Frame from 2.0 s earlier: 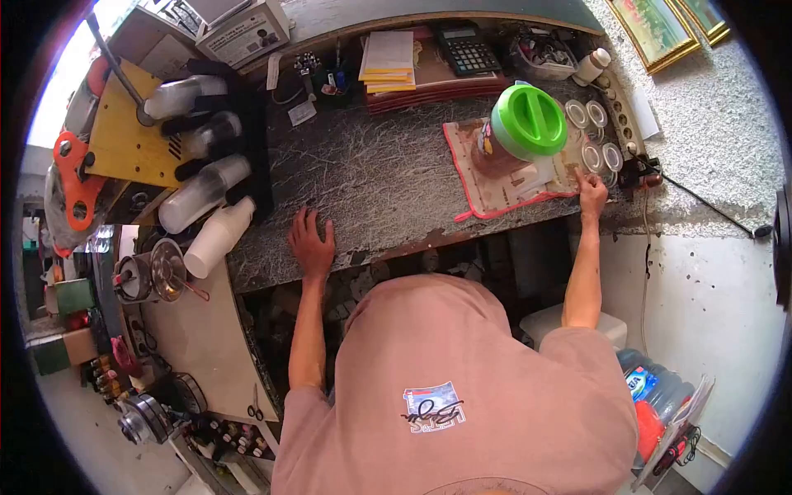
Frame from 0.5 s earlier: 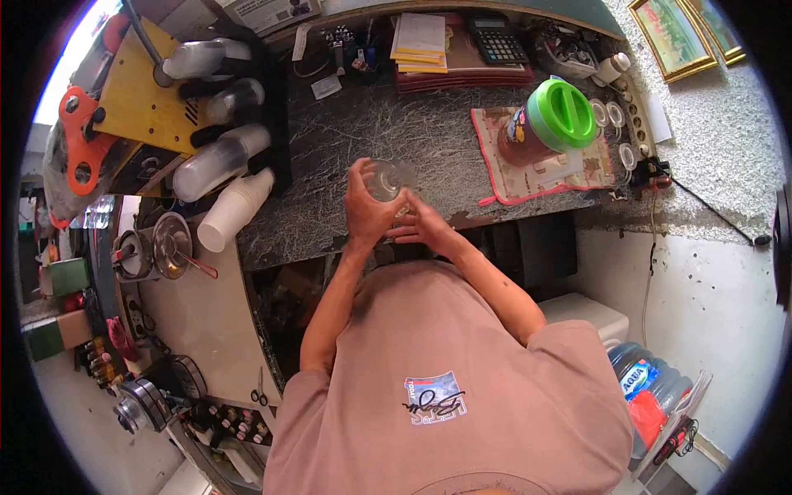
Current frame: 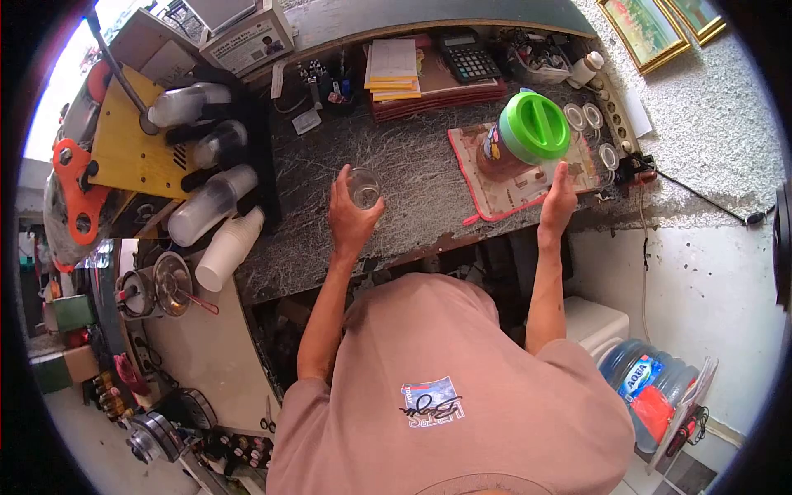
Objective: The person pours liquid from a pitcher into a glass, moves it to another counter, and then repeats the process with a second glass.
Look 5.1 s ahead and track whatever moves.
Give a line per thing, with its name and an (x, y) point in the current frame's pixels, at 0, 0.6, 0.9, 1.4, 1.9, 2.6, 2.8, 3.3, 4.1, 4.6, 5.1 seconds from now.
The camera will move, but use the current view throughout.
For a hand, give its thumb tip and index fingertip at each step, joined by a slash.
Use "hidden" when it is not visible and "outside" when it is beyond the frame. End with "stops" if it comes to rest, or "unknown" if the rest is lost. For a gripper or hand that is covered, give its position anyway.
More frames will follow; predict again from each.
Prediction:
pitcher with green lid: (523, 134) (511, 129) (477, 151) (436, 168) (428, 170) stops
left hand: (381, 198)/(349, 165) (375, 222)/(376, 219) (373, 217)/(380, 221) (371, 221)/(374, 228) stops
right hand: (561, 162)/(548, 175) (550, 141)/(551, 166) (518, 144)/(527, 168) (464, 163)/(477, 178) (449, 168)/(470, 179) (447, 168)/(469, 178) (451, 168)/(474, 178) (454, 166)/(477, 176) (452, 166)/(475, 173) (453, 164)/(477, 171) (450, 163)/(472, 167)

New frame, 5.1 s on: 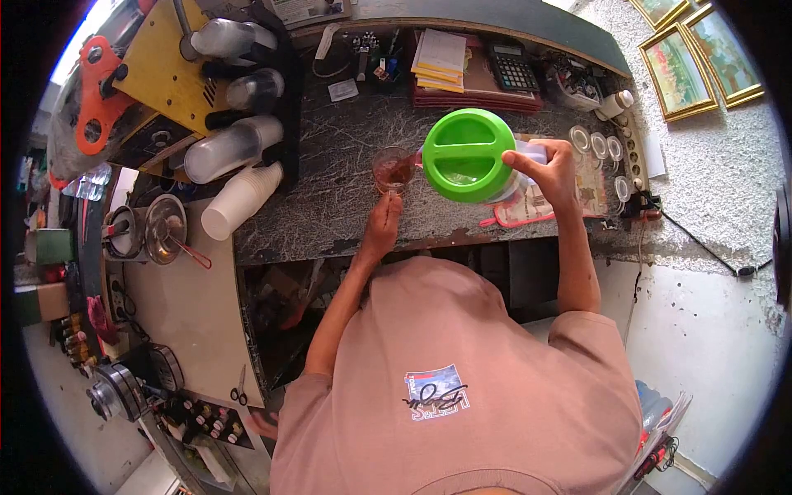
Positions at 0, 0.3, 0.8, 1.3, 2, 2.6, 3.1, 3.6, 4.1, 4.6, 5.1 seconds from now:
pitcher with green lid: (474, 157) (475, 155) (478, 156) (480, 153) (481, 153) (480, 154) (479, 155) (475, 157) (469, 164) (510, 165) (553, 150)
right hand: (503, 156)/(517, 166) (503, 156)/(517, 163) (505, 155)/(518, 162) (508, 152)/(521, 160) (509, 152)/(522, 159) (506, 152)/(520, 158) (504, 154)/(519, 161) (500, 155)/(514, 163) (496, 164)/(510, 171) (578, 165)/(564, 192) (597, 178)/(583, 181)

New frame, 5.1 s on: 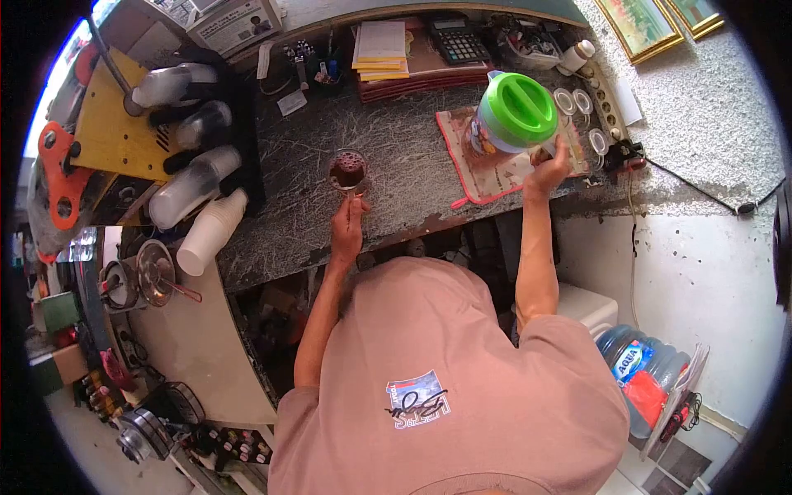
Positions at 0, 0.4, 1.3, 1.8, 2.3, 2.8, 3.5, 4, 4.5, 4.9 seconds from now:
clear glass mug: (349, 172) (347, 173) (344, 174) (278, 160) (267, 158) stops
clear glass mug: (595, 144) (595, 144) (595, 144) (595, 144) (595, 144) (595, 144) (595, 141) (566, 208) (410, 199) (346, 175)
left hand: (356, 200)/(364, 204) (356, 201)/(365, 203) (349, 201)/(350, 194) (283, 182)/(286, 180) (270, 179)/(270, 172) (288, 196)/(283, 191) (357, 201)/(358, 197) (387, 206)/(386, 202) (414, 213)/(396, 179) (365, 183)/(322, 161)
right hand: (562, 136)/(548, 142) (558, 145)/(545, 140) (349, 193)/(347, 159) (280, 178)/(286, 149) (273, 175)/(277, 146) (368, 174)/(370, 159) (581, 137)/(610, 133) (583, 203)/(586, 204) (448, 193)/(438, 180) (367, 183)/(369, 153)

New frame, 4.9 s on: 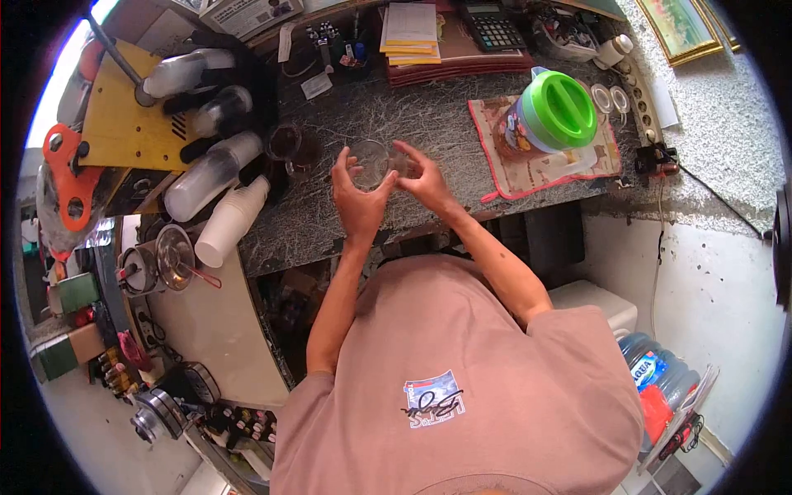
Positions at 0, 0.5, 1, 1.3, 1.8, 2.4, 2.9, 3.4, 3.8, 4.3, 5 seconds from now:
pitcher with green lid: (551, 114) (551, 114) (551, 114) (551, 114) (542, 104) (483, 121) (456, 129) (454, 126) (455, 121) (461, 117) (462, 114)
left hand: (393, 174)/(347, 150) (402, 163)/(351, 143) (396, 169)/(353, 158) (382, 183)/(387, 188) (386, 180)/(396, 187) (386, 180)/(394, 191) stops
right hand: (395, 174)/(397, 142) (387, 169)/(384, 140) (465, 155)/(466, 138) (599, 148)/(599, 152) (586, 121)/(579, 141) (520, 111)/(539, 135) (473, 125)/(496, 128) (463, 121)/(488, 124) (463, 119)/(489, 119) (469, 113)/(497, 112) (470, 110)/(502, 110)

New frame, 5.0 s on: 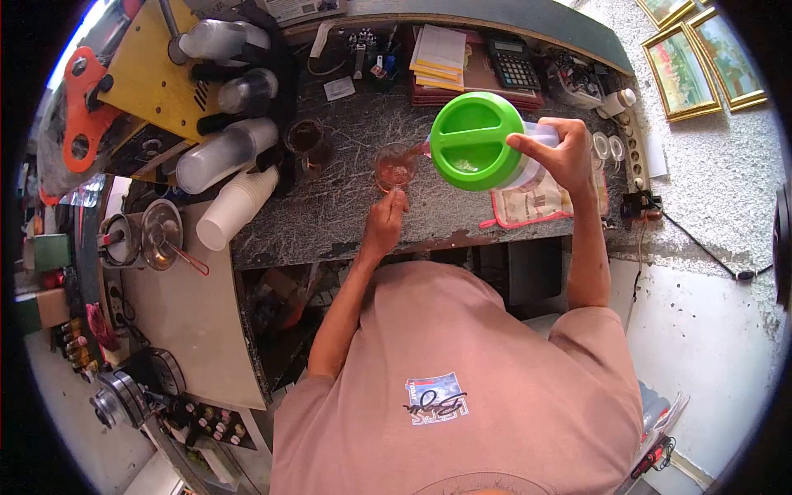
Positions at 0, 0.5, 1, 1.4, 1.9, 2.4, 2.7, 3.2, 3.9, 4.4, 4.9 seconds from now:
right hand: (508, 141)/(528, 145) (510, 141)/(530, 144) (512, 140)/(533, 143) (513, 141)/(534, 145) (515, 138)/(536, 142) (517, 136)/(541, 141) (518, 137)/(537, 137) stops

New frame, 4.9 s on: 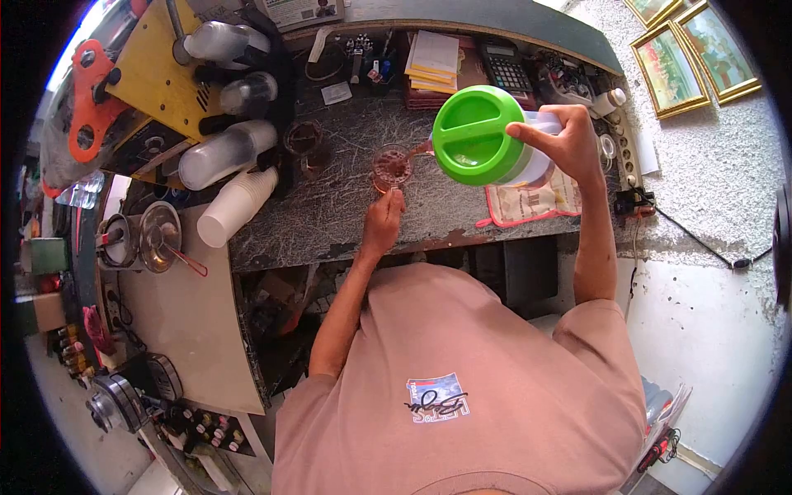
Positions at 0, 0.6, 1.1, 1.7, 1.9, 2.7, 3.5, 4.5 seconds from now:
pitcher with green lid: (491, 136) (490, 136) (489, 136) (483, 141) (479, 143) (509, 139) (546, 133) (551, 132)
left hand: (395, 192)/(399, 207) (395, 192)/(398, 207) (396, 192)/(398, 208) (396, 191)/(399, 208) (397, 192)/(400, 206) (396, 192)/(400, 206) (397, 191)/(400, 204) (406, 195)/(370, 176)
right hand: (509, 131)/(528, 130) (507, 131)/(526, 131) (505, 130)/(524, 132) (498, 136)/(517, 137) (493, 138)/(514, 140) (574, 136)/(561, 154) (586, 157)/(575, 150) (453, 177)/(464, 162)

